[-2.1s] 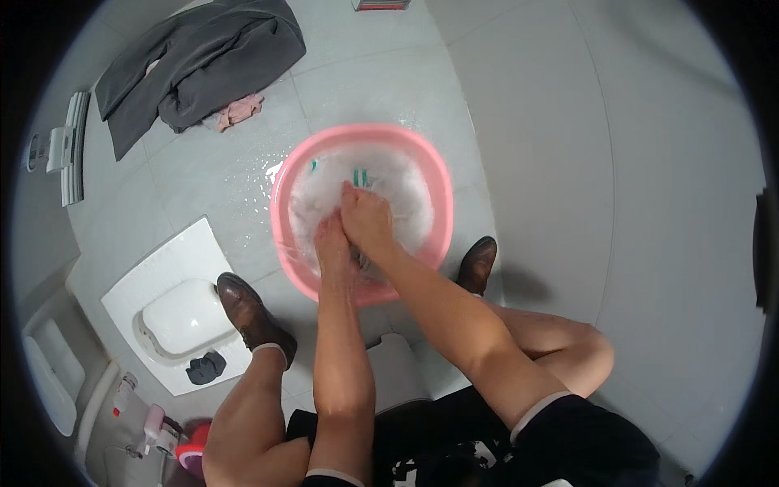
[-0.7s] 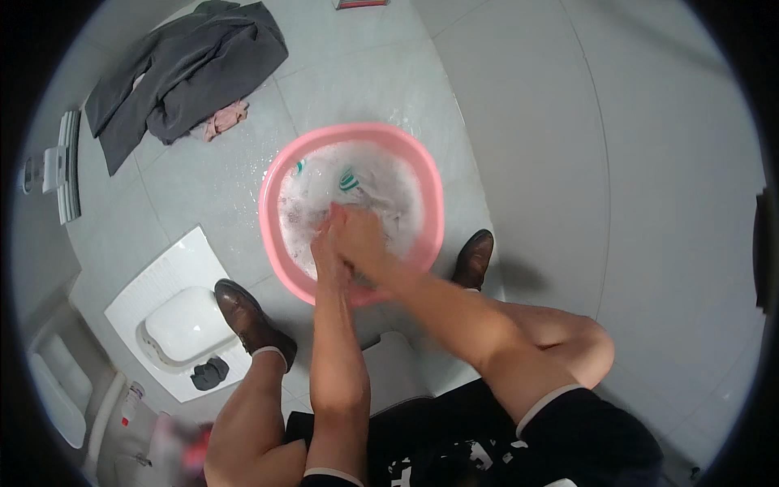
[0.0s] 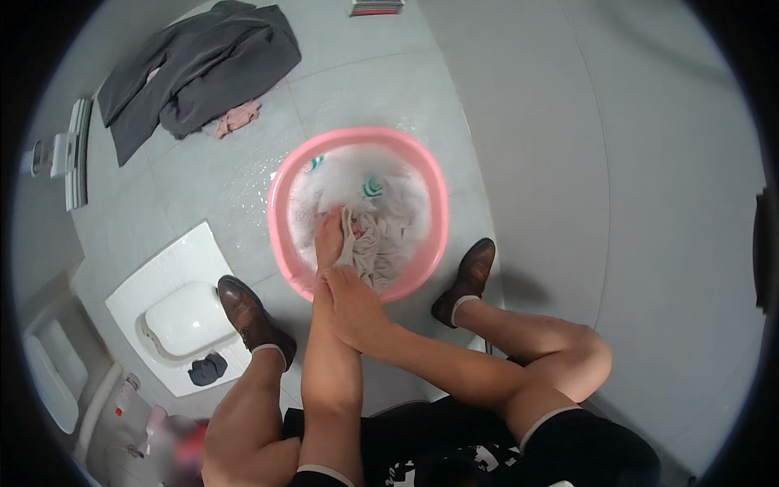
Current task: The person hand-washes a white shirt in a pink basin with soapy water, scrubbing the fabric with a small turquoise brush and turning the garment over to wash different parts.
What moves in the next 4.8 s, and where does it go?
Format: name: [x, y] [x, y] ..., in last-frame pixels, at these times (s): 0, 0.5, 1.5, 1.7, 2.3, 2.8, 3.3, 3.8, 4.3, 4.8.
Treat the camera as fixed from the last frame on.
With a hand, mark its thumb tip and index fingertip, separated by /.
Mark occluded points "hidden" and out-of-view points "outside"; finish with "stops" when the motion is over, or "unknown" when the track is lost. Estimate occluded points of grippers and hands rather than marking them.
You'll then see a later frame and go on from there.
off-white shirt: [370, 247] [379, 244] [387, 234] [368, 242] [376, 230] [378, 244] [372, 241] [369, 254] [380, 232] [372, 267]
left hand: [338, 210]/[349, 208] [346, 220]/[353, 216] [342, 215]/[355, 210] [333, 224]/[337, 218] [341, 203]/[349, 201] [350, 219]/[354, 215] [334, 212]/[339, 207] [341, 219]/[348, 218] [335, 210]/[336, 206] [347, 212]/[354, 209]
right hand: [326, 277]/[330, 264] [378, 190]/[379, 201] [346, 203]/[350, 213] [379, 190]/[377, 199] [331, 247]/[337, 239] [385, 184]/[385, 194] [332, 291]/[331, 277] [363, 201]/[368, 207] [345, 259]/[343, 251] [358, 200]/[358, 213]

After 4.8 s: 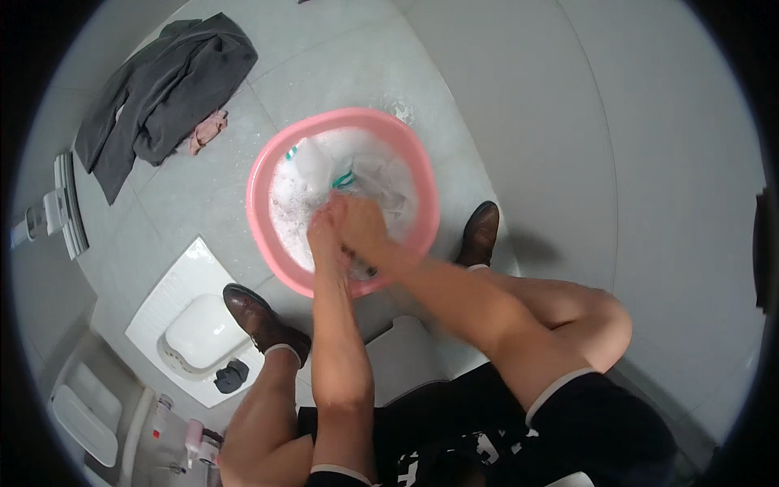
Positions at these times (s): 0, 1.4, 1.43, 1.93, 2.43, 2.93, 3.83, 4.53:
off-white shirt: [365, 253] [351, 239] [361, 247] [402, 315] [408, 271] [348, 245] [353, 246] [364, 230]
left hand: [330, 201]/[337, 197] [317, 192]/[323, 184] [327, 193]/[332, 183] [318, 298]/[301, 270] [321, 280]/[293, 251] [290, 234]/[305, 217] [315, 220]/[301, 211] [291, 204]/[306, 200]
right hand: [338, 187]/[343, 200] [374, 191]/[374, 174] [371, 204]/[370, 177] [525, 412]/[487, 321] [486, 224]/[452, 189] [378, 248]/[372, 223] [346, 210]/[351, 198] [295, 237]/[302, 237]

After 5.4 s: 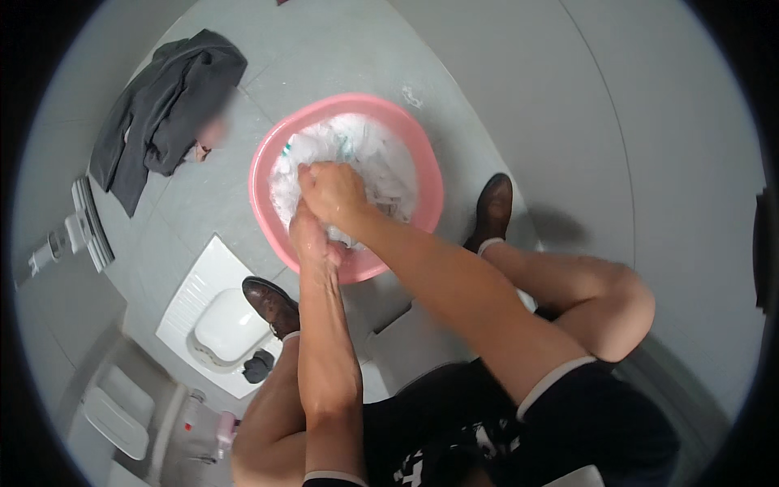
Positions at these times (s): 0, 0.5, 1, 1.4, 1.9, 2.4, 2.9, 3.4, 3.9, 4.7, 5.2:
off-white shirt: [371, 213] [338, 238] [365, 222] [355, 216] [340, 245] [367, 281] [318, 260] [368, 206] [352, 232] [346, 210] [329, 229]
left hand: [301, 190]/[318, 189] [281, 210]/[287, 205] [294, 205]/[309, 203] [306, 195]/[318, 201] [265, 250]/[274, 254] [261, 296]/[255, 250] [253, 236]/[271, 231] [301, 196]/[309, 194] [308, 200]/[306, 201] [293, 201]/[297, 195] [281, 218]/[295, 220]
right hand: [301, 187]/[314, 198] [342, 209]/[347, 199] [277, 223]/[294, 228] [345, 154]/[354, 158] [339, 192]/[358, 174] [441, 206]/[434, 204] [320, 334]/[302, 326] [299, 216]/[308, 214] [352, 202]/[359, 194] [283, 211]/[294, 219] [331, 195]/[354, 191]

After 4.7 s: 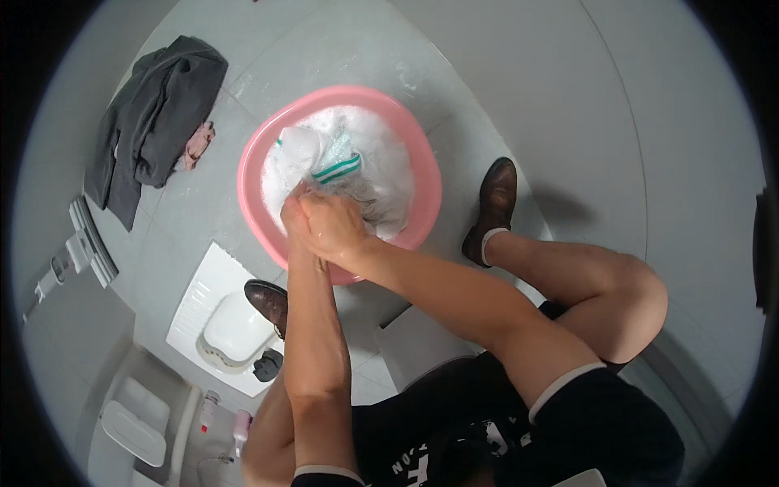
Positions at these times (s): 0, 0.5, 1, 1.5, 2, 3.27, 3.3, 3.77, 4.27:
off-white shirt: [360, 198] [340, 221] [340, 226] [351, 220] [358, 214] [342, 200] [342, 199] [324, 189] [323, 202]
left hand: [307, 190]/[311, 184] [289, 213]/[304, 213] [258, 253]/[263, 245] [294, 186]/[319, 183] [330, 182]/[346, 180] [267, 219]/[267, 212] [267, 217]/[267, 211] [321, 199]/[343, 194] [311, 205]/[328, 194]
right hand: [293, 203]/[307, 210] [341, 186]/[366, 181] [402, 172]/[392, 156] [331, 293]/[315, 277] [338, 154]/[350, 173] [432, 173]/[430, 161] [431, 174]/[428, 163] [371, 185]/[358, 161] [312, 225]/[320, 233]

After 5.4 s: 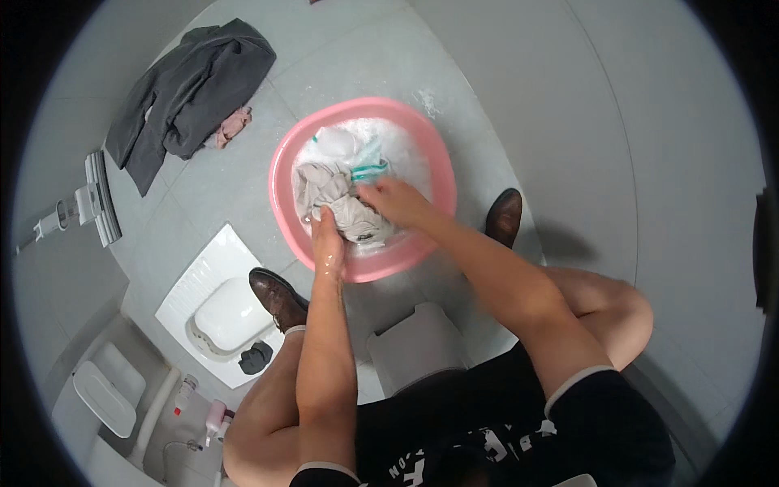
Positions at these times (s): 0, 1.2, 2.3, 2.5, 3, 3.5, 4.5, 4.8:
off-white shirt: [344, 207] [345, 210] [346, 216] [354, 206] [343, 214] [351, 218] [348, 222] [347, 210]
left hand: [322, 203]/[331, 195] [323, 210]/[327, 203] [339, 198]/[354, 194] [316, 213]/[324, 206] [302, 194]/[319, 181] [321, 204]/[331, 195] [314, 206]/[322, 196] [336, 229]/[313, 215]
right hand: [358, 195]/[371, 198] [362, 181]/[371, 187] [331, 184]/[342, 187] [372, 168]/[375, 175] [332, 267]/[327, 250] [348, 162]/[353, 173] [345, 165]/[351, 181] [359, 178]/[377, 187]

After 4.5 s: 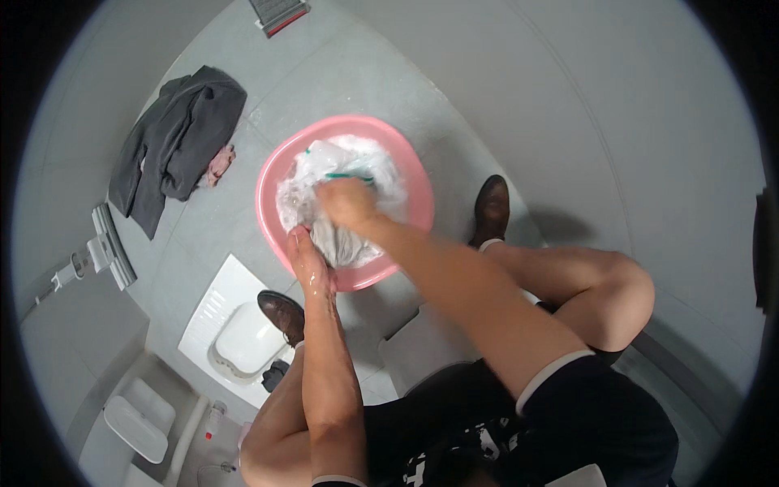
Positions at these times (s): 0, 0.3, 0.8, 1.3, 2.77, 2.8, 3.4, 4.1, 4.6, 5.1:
off-white shirt: [336, 237] [331, 226] [332, 234] [320, 305] [333, 220] [332, 220] [349, 238] [343, 227] [329, 225] [318, 228]
left hand: [302, 227]/[309, 217] [327, 245]/[306, 236] [231, 269]/[235, 242] [189, 317]/[179, 288] [319, 229]/[317, 205] [316, 230]/[312, 206] [318, 211]/[329, 201] [330, 220]/[324, 217] [297, 223]/[317, 211] [291, 241]/[288, 234]
right hand: [323, 186]/[334, 199] [331, 196]/[351, 201] [406, 191]/[414, 155] [388, 143]/[371, 107] [377, 250]/[360, 215] [370, 253]/[354, 215] [316, 227]/[327, 227] [355, 215]/[359, 203] [301, 283]/[307, 271] [350, 223]/[356, 216]

